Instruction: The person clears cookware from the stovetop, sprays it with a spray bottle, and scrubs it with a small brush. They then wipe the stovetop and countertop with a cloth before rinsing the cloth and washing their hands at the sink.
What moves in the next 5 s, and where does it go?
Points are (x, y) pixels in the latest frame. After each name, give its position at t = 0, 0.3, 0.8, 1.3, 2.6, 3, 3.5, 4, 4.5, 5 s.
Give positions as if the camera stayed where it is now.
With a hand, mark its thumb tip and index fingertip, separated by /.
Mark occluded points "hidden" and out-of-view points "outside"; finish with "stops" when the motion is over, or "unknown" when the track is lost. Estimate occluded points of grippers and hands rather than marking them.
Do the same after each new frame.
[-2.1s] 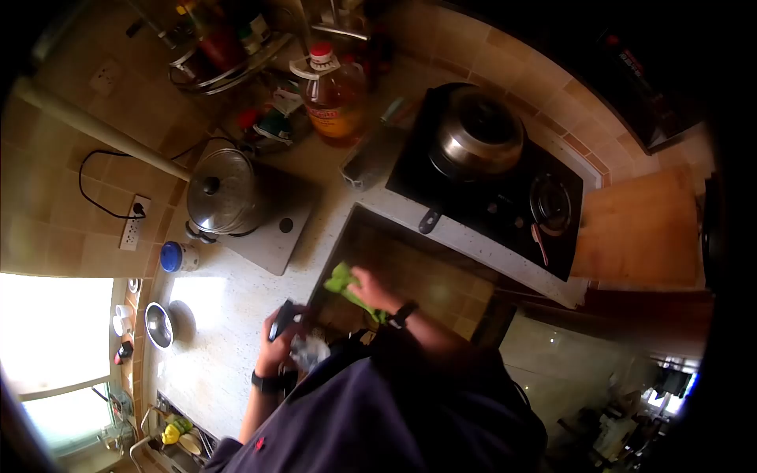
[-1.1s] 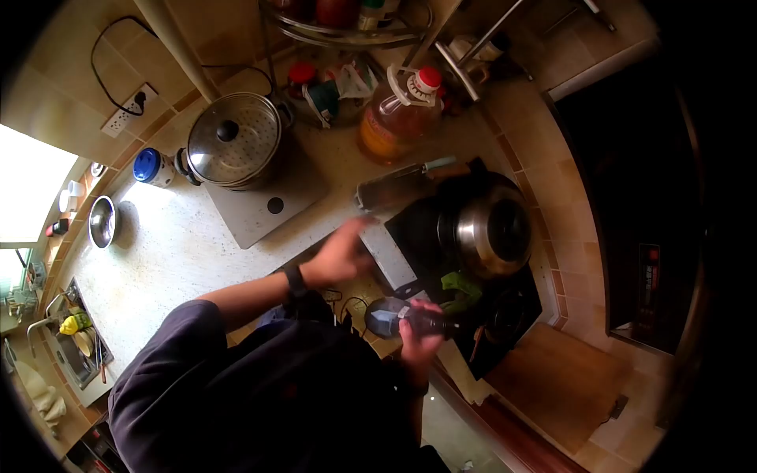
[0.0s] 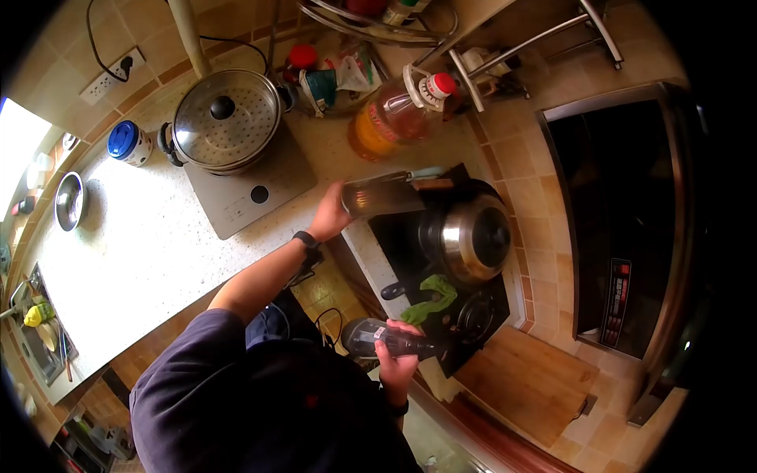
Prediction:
clear spray bottle with black nozzle: (386, 341) (387, 343) (379, 345) (306, 351) (309, 331) (364, 330) (444, 365) (460, 366) (427, 350) (342, 377)
knife holder with cleaver and knives: (383, 195) (379, 196) (338, 212) (152, 293) (109, 188) stops
wok with steel lid: (470, 236) (470, 236) (470, 236) (470, 236) (470, 236) (470, 236) (475, 239) (465, 249) (289, 321) (144, 302)
left hand: (362, 211)/(349, 180) (357, 212)/(345, 181) (311, 237)/(291, 206) (163, 323)/(135, 312) (124, 221)/(106, 222) (251, 283)/(254, 277) (414, 288)/(401, 279) (389, 305)/(383, 299) (244, 407)/(237, 408) (177, 382)/(176, 384)
right hand: (377, 342)/(400, 325) (375, 343)/(401, 327) (369, 347)/(394, 328) (298, 356)/(309, 327) (287, 332)/(308, 311) (340, 341)/(361, 324) (427, 367)/(444, 354) (452, 363)/(465, 354) (427, 352)/(436, 335) (343, 371)/(373, 338)

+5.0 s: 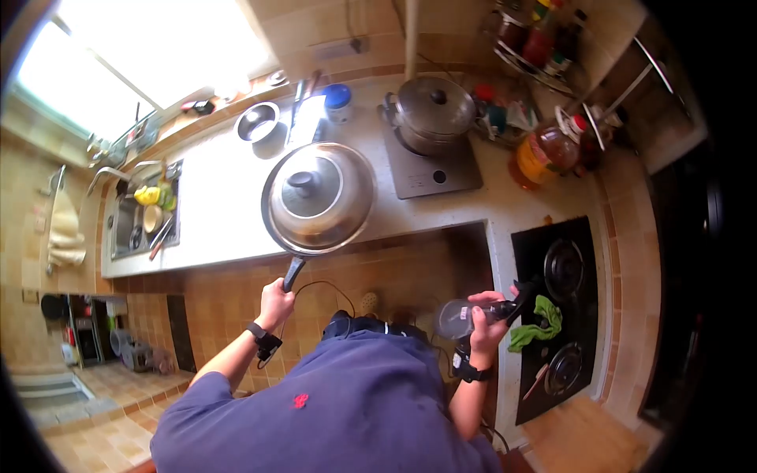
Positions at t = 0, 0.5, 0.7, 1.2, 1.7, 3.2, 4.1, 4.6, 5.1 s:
green cloth: (539, 323) (539, 323) (539, 323) (539, 323) (539, 323) (533, 249) (504, 206) stops
clear spray bottle with black nozzle: (471, 317) (477, 324) (480, 314) (529, 287) (565, 321) (555, 237) (520, 260) (512, 263) (493, 254)
wok with steel lid: (319, 199) (330, 192) (330, 192) (349, 178) stops
small pink brush: (536, 381) (536, 381) (536, 381) (536, 381) (536, 381) (536, 381) (533, 379) (528, 376) (529, 333)
left hand: (289, 292)/(286, 293) (313, 283)/(309, 284) (313, 278)/(303, 264) (539, 293)/(539, 258) (576, 313)/(580, 304) (561, 231)/(563, 217) (530, 268)/(525, 262) (526, 269)/(518, 267) (507, 259)/(502, 258)
right hand: (475, 308)/(509, 284) (473, 313)/(513, 297) (471, 302)/(511, 282) (519, 285)/(553, 257) (605, 339)/(612, 326) (550, 248)/(559, 244) (538, 390)/(542, 395) (525, 380)/(529, 381) (529, 337)/(529, 336)

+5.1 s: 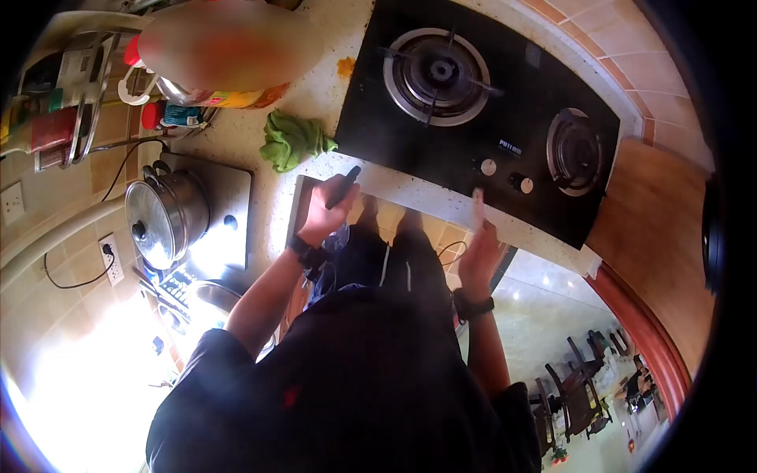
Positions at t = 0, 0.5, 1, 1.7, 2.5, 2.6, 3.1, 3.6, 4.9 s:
clear spray bottle with black nozzle: (336, 210) (318, 205) (311, 205) (320, 211) (321, 212) (320, 208) (319, 207) (315, 204) (316, 199)
small pink brush: (479, 210) (436, 197) (433, 196) (428, 199) (410, 186) (401, 175) (372, 144) (360, 96) (365, 79)
left hand: (355, 187)/(352, 190) (337, 185)/(339, 182) (326, 181)/(331, 175) (337, 196)/(340, 188) (337, 200)/(333, 190) (335, 198)/(332, 189) (334, 198)/(335, 187) (328, 193)/(327, 180) (332, 190)/(335, 176)
right hand: (479, 228)/(480, 219) (439, 214)/(441, 209) (436, 216)/(437, 214) (434, 217)/(435, 215) (419, 200)/(424, 184) (408, 191)/(412, 165) (390, 168)/(373, 137) (369, 120)/(358, 93) (366, 101)/(365, 75)

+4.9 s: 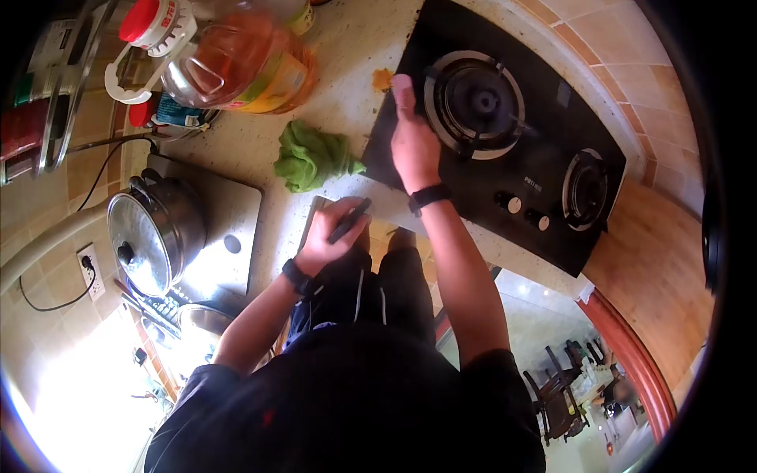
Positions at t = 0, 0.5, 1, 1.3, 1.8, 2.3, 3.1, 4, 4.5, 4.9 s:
clear spray bottle with black nozzle: (342, 231) (350, 225) (368, 225) (388, 230) (426, 242) (445, 244) (462, 246) (531, 206) (522, 196) (520, 193)
small pink brush: (405, 98) (405, 171) (475, 212) (468, 199) (514, 246) (534, 242) (542, 176) (571, 195) (570, 198) (563, 194)
left hand: (362, 222)/(365, 205) (373, 215)/(374, 202) (389, 214)/(395, 203) (411, 218)/(411, 212) (448, 236)/(443, 228) (464, 235)/(459, 229) (483, 225)/(479, 217) (553, 178)/(544, 177) (545, 153)/(536, 155) (541, 146)/(531, 145)
right hand: (403, 122)/(406, 93) (400, 202)/(408, 179) (457, 236)/(466, 220) (455, 224)/(468, 201) (504, 264)/(516, 247) (524, 259)/(536, 241) (547, 193)/(544, 178) (570, 213)/(577, 194) (568, 216)/(574, 197) (562, 212)/(567, 192)

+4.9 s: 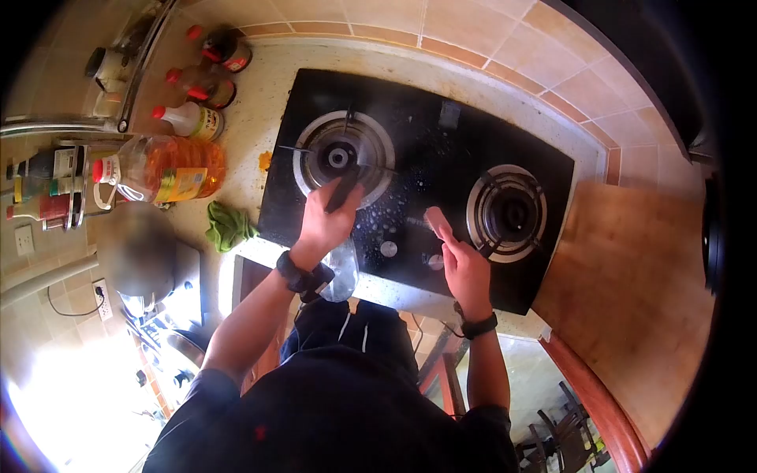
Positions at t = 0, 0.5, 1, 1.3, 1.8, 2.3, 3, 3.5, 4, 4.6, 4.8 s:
clear spray bottle with black nozzle: (341, 239) (326, 239) (313, 241) (305, 242) (287, 246) (266, 259) (247, 272) (221, 296) (239, 288) (241, 285) (241, 279)
small pink brush: (440, 227) (436, 218) (420, 221) (413, 223) (406, 221) (389, 228) (368, 268) (341, 282) (348, 292) (334, 296) (331, 297)
left hand: (359, 188)/(356, 190) (334, 185)/(333, 193) (320, 185)/(318, 190) (306, 184)/(305, 192) (285, 191)/(285, 197) (261, 199)/(261, 203) (247, 228)/(249, 225) (227, 280)/(226, 267) (243, 274)/(241, 268) (242, 266)/(240, 264) (244, 262)/(240, 256)
right hand: (446, 247)/(443, 224) (439, 237)/(436, 216) (425, 239)/(422, 219) (420, 243)/(417, 223) (414, 241)/(409, 220) (397, 244)/(391, 225) (371, 289)/(372, 267) (343, 308)/(344, 285) (351, 312)/(353, 291) (339, 317)/(339, 294) (336, 318)/(336, 296)

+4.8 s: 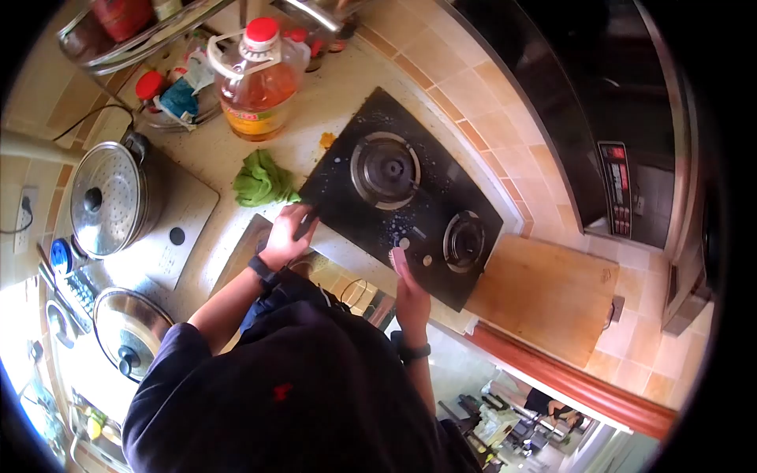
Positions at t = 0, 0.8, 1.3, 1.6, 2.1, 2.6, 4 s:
clear spray bottle with black nozzle: (302, 236) (296, 219) (296, 224) (307, 217) (320, 200) (322, 196) (334, 209)
small pink brush: (400, 264) (393, 268) (395, 265) (412, 219) (358, 127) (382, 120) (435, 148)
left hand: (316, 221)/(311, 214) (319, 202)/(312, 200) (330, 186)/(324, 183) (334, 186)/(325, 187) (336, 188)/(330, 180) (336, 186)/(331, 180) (347, 199)/(342, 190)
right hand: (402, 280)/(404, 263) (392, 287)/(396, 268) (395, 282)/(398, 266) (414, 232)/(417, 217) (372, 134)/(370, 135) (394, 126)/(383, 115) (437, 157)/(431, 149)

